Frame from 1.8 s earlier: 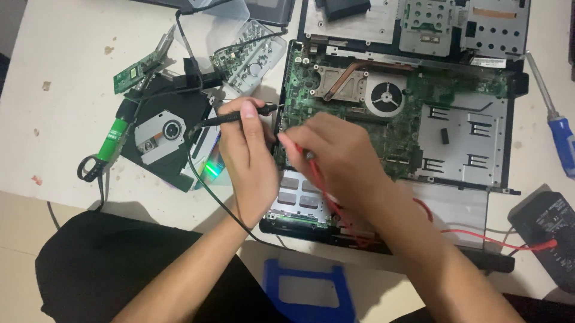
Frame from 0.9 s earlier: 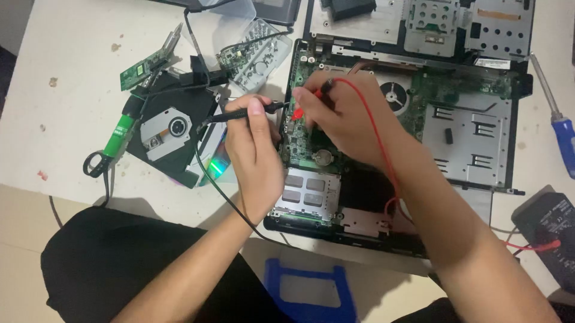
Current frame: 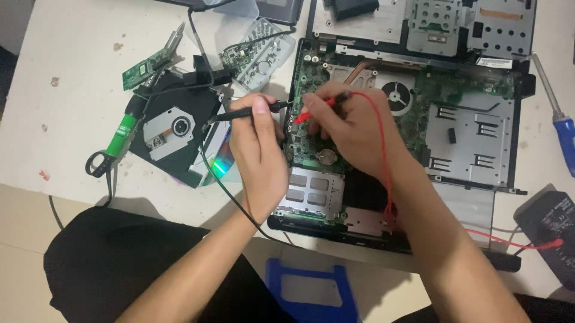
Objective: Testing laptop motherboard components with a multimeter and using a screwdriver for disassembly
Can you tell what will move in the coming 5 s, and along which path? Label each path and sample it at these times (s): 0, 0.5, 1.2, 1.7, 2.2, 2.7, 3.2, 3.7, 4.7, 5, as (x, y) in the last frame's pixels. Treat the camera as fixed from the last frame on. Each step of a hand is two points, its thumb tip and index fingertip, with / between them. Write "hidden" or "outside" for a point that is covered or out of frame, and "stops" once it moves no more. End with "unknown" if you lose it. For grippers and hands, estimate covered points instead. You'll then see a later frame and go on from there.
black multimeter probe: (246, 111) (251, 111) (251, 111) (255, 111) (253, 110) (254, 109) (254, 109) (254, 109) (296, 118) (298, 106)
red multimeter probe: (319, 108) (328, 110) (330, 123) (315, 161) (313, 163) (316, 164) (320, 161) (323, 155) (498, 146) (479, 129)
left hand: (255, 105)/(271, 106) (258, 107)/(276, 106) (259, 104)/(275, 104) (258, 104)/(275, 104) (258, 104)/(275, 104) (256, 102)/(272, 103) (260, 103)/(276, 103) (260, 103)/(275, 104) (320, 113)/(319, 100) (316, 102)/(315, 94)
right hand: (307, 95)/(307, 119) (320, 97)/(317, 124) (317, 113)/(314, 135) (303, 156)/(297, 146) (305, 160)/(294, 149) (304, 160)/(299, 156) (309, 153)/(304, 144) (309, 151)/(305, 136) (493, 132)/(468, 139) (476, 128)/(461, 112)

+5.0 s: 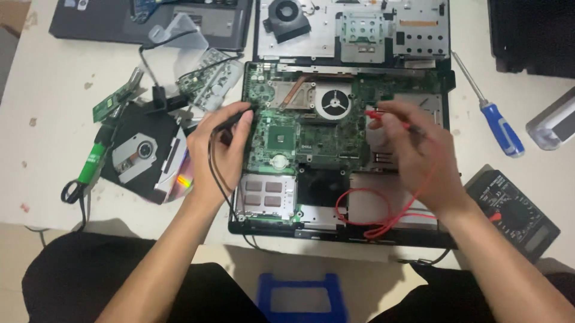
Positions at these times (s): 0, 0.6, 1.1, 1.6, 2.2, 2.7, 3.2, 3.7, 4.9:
black multimeter probe: (234, 119) (257, 140) (311, 136) (317, 134) (243, 130) (248, 132) (239, 131) (246, 132) (259, 133)
red multimeter probe: (393, 121) (386, 125) (389, 124) (393, 121) (382, 134) (365, 139) (320, 122) (316, 121) (320, 117)
left hand: (247, 113)/(250, 107) (272, 140)/(275, 135) (324, 135)/(329, 123) (333, 133)/(340, 122) (260, 133)/(267, 122) (265, 129)/(267, 122) (257, 128)/(254, 124) (262, 128)/(259, 125) (273, 135)/(279, 119)
right hand: (388, 120)/(379, 109) (389, 115)/(372, 124) (388, 112)/(368, 130) (397, 108)/(373, 115) (386, 125)/(364, 127) (362, 126)/(345, 133) (312, 121)/(307, 110) (306, 122)/(299, 114) (318, 113)/(307, 108)

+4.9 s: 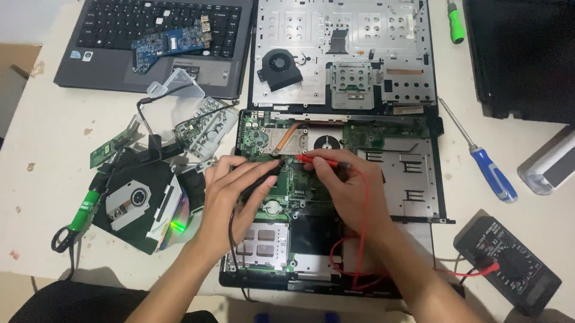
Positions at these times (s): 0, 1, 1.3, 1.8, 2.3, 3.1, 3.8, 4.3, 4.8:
black multimeter probe: (261, 179) (263, 179) (261, 178) (255, 179) (255, 175) (248, 163) (255, 170) stops
red multimeter probe: (321, 161) (326, 161) (329, 161) (326, 162) (322, 168) (336, 154) (342, 146) (338, 145) (337, 145)
left hand: (274, 181)/(280, 165) (277, 178)/(284, 163) (275, 177)/(282, 161) (270, 176)/(275, 160) (267, 174)/(272, 156) (251, 158)/(258, 145) (272, 154)/(263, 148) (270, 150)/(258, 147) (270, 153)/(258, 149)
right hand: (319, 158)/(308, 152) (323, 157)/(314, 151) (326, 155)/(317, 150) (321, 158)/(314, 154) (312, 162)/(306, 152) (336, 148)/(324, 147) (338, 141)/(327, 136) (334, 142)/(326, 134) (333, 141)/(324, 134)

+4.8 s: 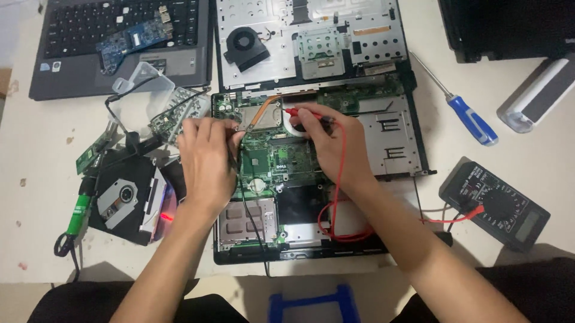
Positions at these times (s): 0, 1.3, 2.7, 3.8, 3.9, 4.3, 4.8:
black multimeter probe: (233, 151) (237, 148) (228, 135) stops
red multimeter probe: (308, 115) (287, 133) stops
blue-handled screwdriver: (454, 100) (456, 99) (256, 65) (257, 63) (261, 63) (242, 63) (232, 68)
left hand: (246, 135)/(233, 133) (248, 135)/(236, 124) (236, 116)/(238, 108) stops
right hand: (300, 110)/(292, 106) (469, 119)/(470, 98) (249, 83)/(259, 77) (248, 49)/(270, 42) (251, 49)/(274, 43) (235, 52)/(251, 43) (240, 76)/(229, 53)

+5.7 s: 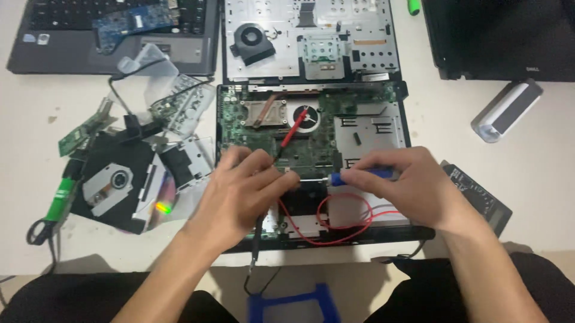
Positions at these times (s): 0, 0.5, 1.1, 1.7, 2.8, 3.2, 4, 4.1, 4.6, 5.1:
black multimeter probe: (258, 231) (213, 189) (193, 185) (203, 189) (208, 193) (176, 181) (141, 176) (154, 180) (178, 185) (190, 187)
blue-handled screwdriver: (337, 179) (298, 172) (296, 173) (298, 176) (292, 181) (300, 179) (310, 175) (308, 173) stops
left hand: (280, 175)/(290, 183) (260, 149)/(258, 157) (239, 142)/(233, 156) (252, 145)/(246, 160) (268, 156)/(264, 169) (234, 140)/(254, 159) (193, 125)/(215, 125) (209, 130)/(231, 131) (228, 136)/(250, 142) (242, 144)/(260, 148)
right hand: (346, 177)/(346, 180) (319, 187)/(309, 177) (318, 185)/(306, 178) (320, 185)/(307, 185) (302, 194)/(305, 183) (314, 186)/(310, 191) (316, 190)/(320, 175) (313, 188)/(321, 173) (307, 186)/(315, 169) (308, 182)/(315, 169)

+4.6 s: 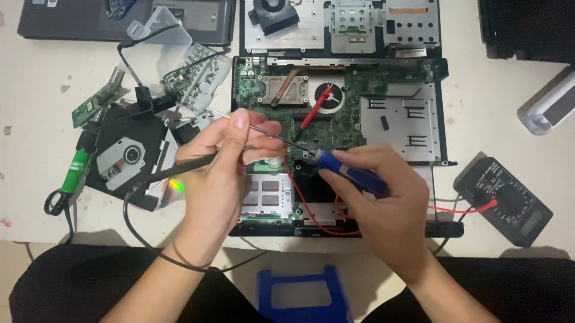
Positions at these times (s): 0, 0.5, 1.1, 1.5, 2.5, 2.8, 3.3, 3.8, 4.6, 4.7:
black multimeter probe: (187, 166) (199, 168) (198, 165) (201, 168) (211, 173) (306, 219) (299, 257) stops
blue-handled screwdriver: (323, 159) (324, 161) (318, 163) (320, 171) (358, 164) (351, 156) (347, 156) (348, 160) (347, 165) (345, 167)
left hand: (243, 115)/(266, 122) (257, 125)/(277, 129) (261, 121)/(280, 127) (264, 126)/(285, 132) (268, 127)/(251, 93) (320, 152)/(323, 127) (310, 161)/(310, 160) (313, 164)/(312, 165) (322, 170)/(311, 182) (323, 173)/(314, 180)
right hand: (327, 174)/(337, 157) (328, 170)/(337, 156) (318, 174)/(330, 160) (336, 160)/(311, 190) (357, 175)/(363, 163) (352, 172)/(359, 150) (353, 167)/(356, 147) (352, 175)/(355, 157) (348, 164)/(354, 165) (346, 164)/(352, 165)

